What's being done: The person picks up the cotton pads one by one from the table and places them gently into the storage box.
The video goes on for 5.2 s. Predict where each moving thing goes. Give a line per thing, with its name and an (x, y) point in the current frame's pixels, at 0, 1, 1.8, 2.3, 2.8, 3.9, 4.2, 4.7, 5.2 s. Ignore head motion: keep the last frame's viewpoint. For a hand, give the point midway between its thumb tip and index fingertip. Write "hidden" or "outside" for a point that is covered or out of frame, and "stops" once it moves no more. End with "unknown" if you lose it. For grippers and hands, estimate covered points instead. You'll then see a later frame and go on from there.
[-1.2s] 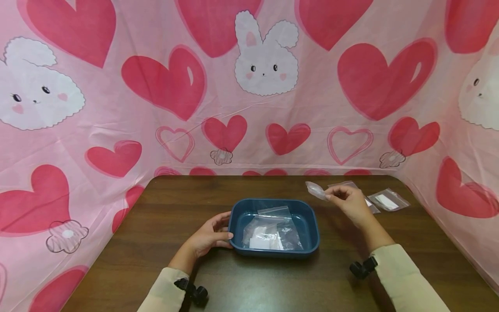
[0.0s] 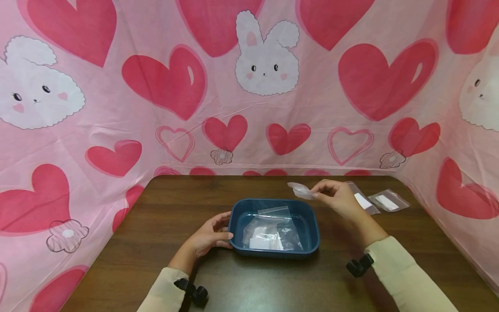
small clear bag with cotton pad: (301, 191) (281, 199) (265, 211) (259, 215) (261, 219) stops
right hand: (314, 194) (293, 200) (276, 209) (269, 213) (269, 217) (274, 221) (276, 218) (281, 217) (284, 210)

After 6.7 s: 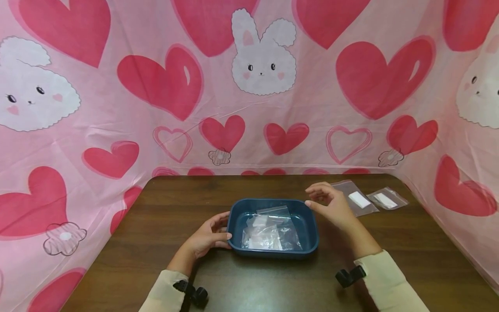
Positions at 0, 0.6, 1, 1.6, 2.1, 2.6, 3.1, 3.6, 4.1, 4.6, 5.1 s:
larger clear bag with cotton pad: (353, 198) (353, 198) (353, 198) (353, 198) (353, 198) (353, 198) (353, 198) (351, 198) (349, 196) (348, 195) (343, 196)
right hand: (308, 198) (318, 199) (327, 197) (338, 199) (349, 201) (359, 205) (360, 206) (358, 206) (355, 209) stops

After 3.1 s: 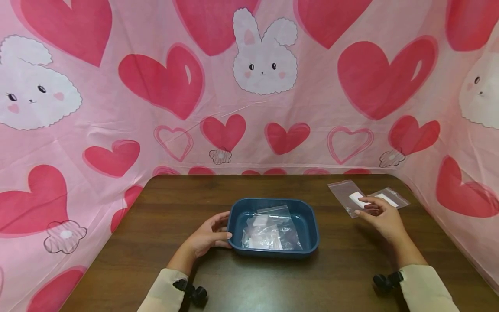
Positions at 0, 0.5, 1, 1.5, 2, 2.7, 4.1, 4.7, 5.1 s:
larger clear bag with cotton pad: (352, 198) (352, 198) (350, 196) (349, 196) (344, 196) (338, 194) (324, 198) (317, 193) (309, 192)
right hand: (361, 207) (359, 207) (355, 210) (356, 211) (359, 211) (356, 206) (342, 200) (337, 196) (330, 193)

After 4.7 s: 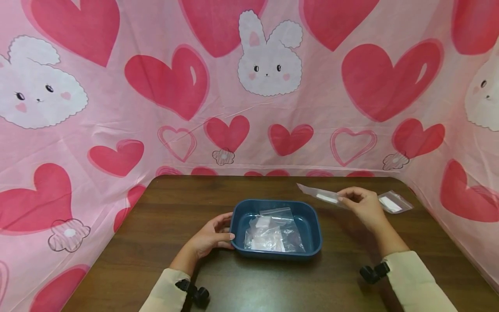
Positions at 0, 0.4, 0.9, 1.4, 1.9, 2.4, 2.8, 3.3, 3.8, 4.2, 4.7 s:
larger clear bag with cotton pad: (321, 195) (313, 194) (301, 193) (291, 194) (279, 198) (268, 204) (262, 207) (261, 211) (263, 218) (267, 220) (267, 220)
right hand: (341, 198) (334, 195) (321, 193) (312, 193) (298, 195) (285, 199) (278, 200) (275, 202) (278, 216) (281, 220) (283, 217)

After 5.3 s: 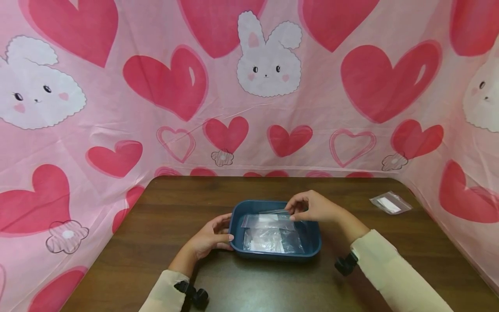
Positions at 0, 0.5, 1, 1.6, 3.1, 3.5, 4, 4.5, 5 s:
right hand: (289, 217) (296, 216) (301, 214) (314, 207) (341, 208) (350, 207) (358, 206) (369, 203) (376, 200)

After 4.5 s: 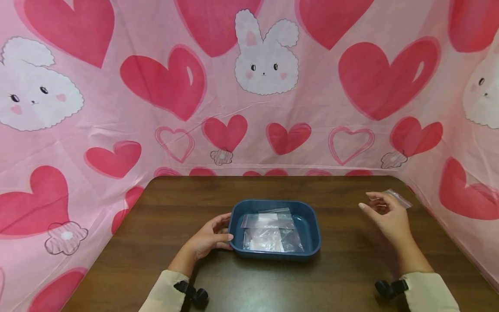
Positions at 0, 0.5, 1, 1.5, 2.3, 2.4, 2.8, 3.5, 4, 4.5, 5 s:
small clear bag with cotton pad: (396, 198) (396, 198) (396, 198) (396, 198) (388, 199) (388, 198) (388, 200) (385, 201) (384, 200) (379, 200) (376, 199)
right hand: (369, 202) (376, 198) (384, 197) (392, 201) (389, 206) (389, 207) (388, 211) (390, 212) (392, 210) (391, 208) (390, 205)

